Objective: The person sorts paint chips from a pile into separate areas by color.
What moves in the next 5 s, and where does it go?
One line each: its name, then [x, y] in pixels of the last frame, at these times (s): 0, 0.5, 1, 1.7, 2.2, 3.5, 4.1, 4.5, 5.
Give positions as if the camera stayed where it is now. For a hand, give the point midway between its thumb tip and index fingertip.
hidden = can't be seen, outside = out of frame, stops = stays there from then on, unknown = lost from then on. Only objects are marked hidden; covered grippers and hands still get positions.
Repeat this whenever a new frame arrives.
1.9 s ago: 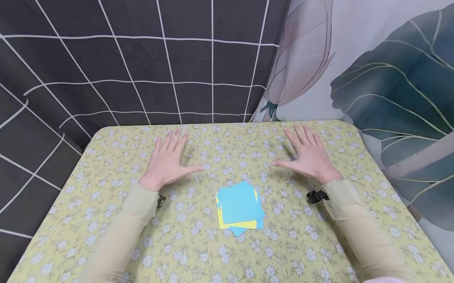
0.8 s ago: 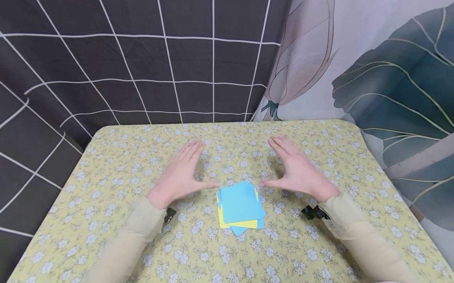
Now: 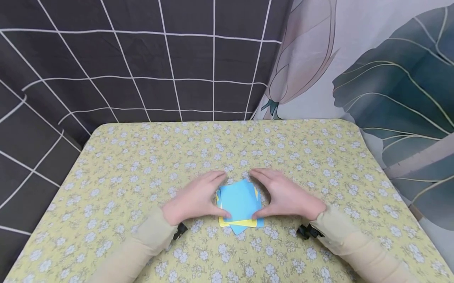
blue square paint chip: [239, 202] [239, 202] [238, 201] [191, 154] [185, 151] stops
left hand: [232, 195] [234, 204] [232, 201] [186, 155] [181, 151] [215, 170] [228, 193] [232, 203] [232, 205]
right hand: [254, 194] [252, 201] [249, 200] [203, 154] [195, 150] [236, 163] [250, 189] [250, 202] [251, 207]

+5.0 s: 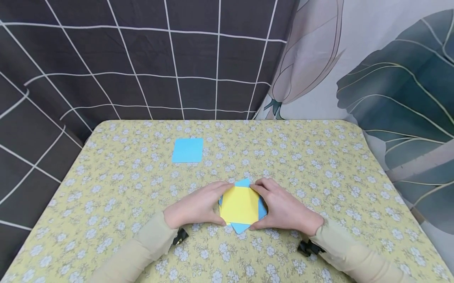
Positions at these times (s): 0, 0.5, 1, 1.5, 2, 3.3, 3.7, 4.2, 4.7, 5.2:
yellow square paint chip: [239, 204] [239, 204] [239, 185] [237, 152] stops
left hand: [233, 204] [234, 205] [232, 185] [231, 151] [232, 152] [235, 156] [235, 169] [236, 191] [243, 213] [242, 215]
right hand: [252, 207] [252, 208] [252, 186] [249, 152] [249, 152] [254, 157] [254, 165] [255, 182] [253, 199] [252, 205]

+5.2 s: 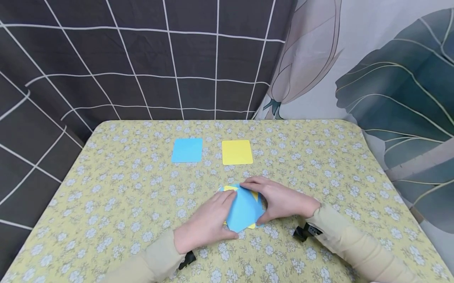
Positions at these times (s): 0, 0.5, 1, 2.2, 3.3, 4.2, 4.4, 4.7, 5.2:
blue square paint chip: [243, 208] [243, 208] [239, 202] [199, 151] [188, 150] stops
left hand: [241, 215] [237, 210] [234, 205] [193, 150] [183, 149] [198, 151] [206, 158] [215, 168] [225, 183]
right hand: [251, 205] [251, 207] [249, 201] [212, 150] [199, 149] [215, 147] [225, 152] [234, 160] [245, 180]

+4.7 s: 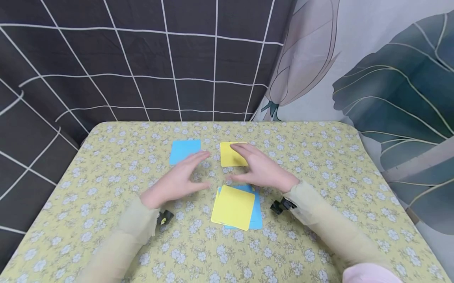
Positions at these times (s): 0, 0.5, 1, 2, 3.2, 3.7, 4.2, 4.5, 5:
yellow square paint chip: [233, 208] [233, 208] [233, 208] [235, 205] [235, 144] [235, 151] stops
left hand: [213, 169] [224, 185] [229, 203] [230, 202] [229, 143] [230, 149] [230, 151] [230, 150] [231, 170]
right hand: [232, 162] [243, 182] [246, 199] [246, 208] [246, 145] [243, 151] [243, 151] [245, 150] [250, 164]

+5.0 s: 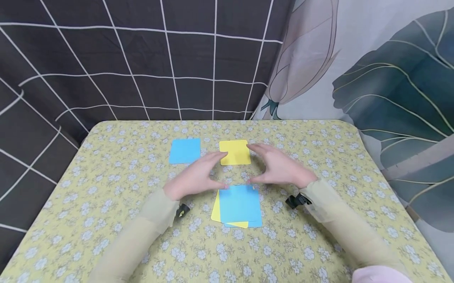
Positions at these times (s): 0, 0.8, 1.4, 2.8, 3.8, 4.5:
blue square paint chip: [238, 204] [238, 204] [239, 204] [210, 173] [186, 151] [186, 152]
left hand: [230, 169] [235, 205] [234, 206] [205, 174] [180, 149] [192, 156]
right hand: [250, 163] [252, 200] [249, 205] [224, 173] [196, 149] [208, 150]

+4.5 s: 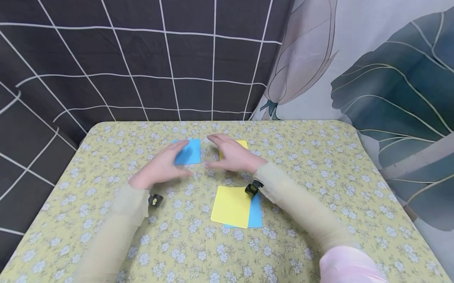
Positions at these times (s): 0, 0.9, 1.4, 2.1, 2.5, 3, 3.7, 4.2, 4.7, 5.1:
yellow square paint chip: [231, 207] [231, 207] [232, 207] [234, 205] [235, 201] [235, 190] [236, 157] [234, 147] [234, 151] [234, 152]
left hand: [192, 156] [226, 203] [228, 206] [229, 203] [230, 200] [230, 189] [231, 158] [230, 146] [231, 152] [231, 152]
right hand: [208, 150] [248, 195] [245, 207] [244, 209] [245, 203] [245, 192] [245, 159] [243, 148] stops

